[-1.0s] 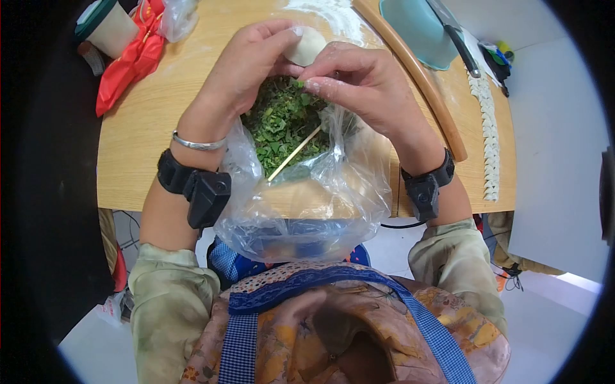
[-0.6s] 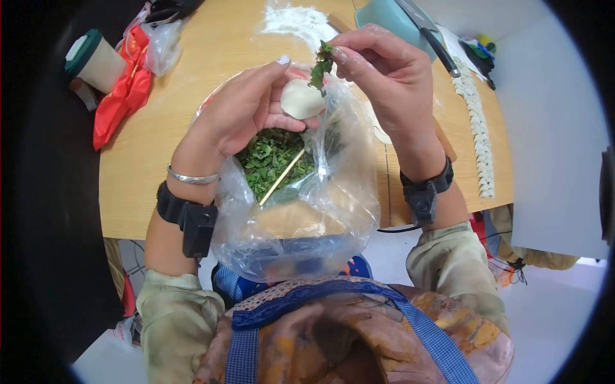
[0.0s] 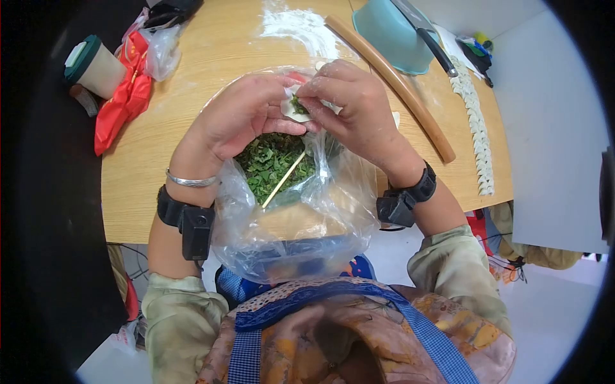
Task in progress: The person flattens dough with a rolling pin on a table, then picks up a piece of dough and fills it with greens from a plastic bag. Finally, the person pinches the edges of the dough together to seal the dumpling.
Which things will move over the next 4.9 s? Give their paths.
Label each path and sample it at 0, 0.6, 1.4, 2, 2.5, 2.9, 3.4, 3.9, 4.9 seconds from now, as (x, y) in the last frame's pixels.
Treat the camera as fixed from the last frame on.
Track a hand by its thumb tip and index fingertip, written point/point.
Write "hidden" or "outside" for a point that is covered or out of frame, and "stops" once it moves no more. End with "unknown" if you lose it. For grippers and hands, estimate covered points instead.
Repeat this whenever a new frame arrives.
round white dumpling wrapper: (296, 108) (289, 104) (287, 94) (292, 102) (293, 103) (296, 106) (299, 114) (306, 121) (309, 97)
pinch of chopped greens: (299, 104) (291, 103) (286, 91) (292, 100) (292, 101) (300, 104) (300, 110) hidden hidden
left hand: (292, 84)/(315, 88) (288, 96)/(303, 91) (285, 84)/(298, 78) (289, 92)/(304, 86) (294, 87)/(309, 87) (302, 103)/(311, 94) (294, 113)/(317, 96) (305, 129)/(327, 106) (309, 101)/(319, 86)
right hand: (310, 102)/(307, 94) (318, 113)/(311, 90) (317, 121)/(318, 113) (319, 116)/(313, 90) (315, 121)/(312, 106) (315, 119)/(320, 109) (318, 116)/(321, 106) (317, 116)/(323, 107) (326, 112)/(327, 96)

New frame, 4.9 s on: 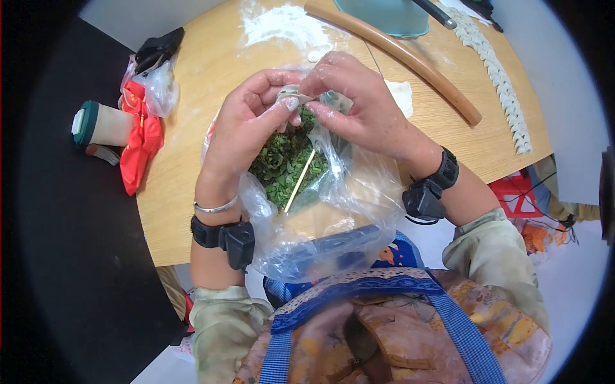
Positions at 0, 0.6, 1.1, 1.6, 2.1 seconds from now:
left hand: (294, 101)/(302, 82) (290, 102)/(300, 91) (290, 103)/(298, 89) (296, 108)/(299, 90) (297, 109)/(298, 96)
right hand: (315, 107)/(311, 91) (312, 122)/(323, 103) (313, 114)/(311, 102) (309, 122)/(322, 111) (311, 118)/(312, 108)

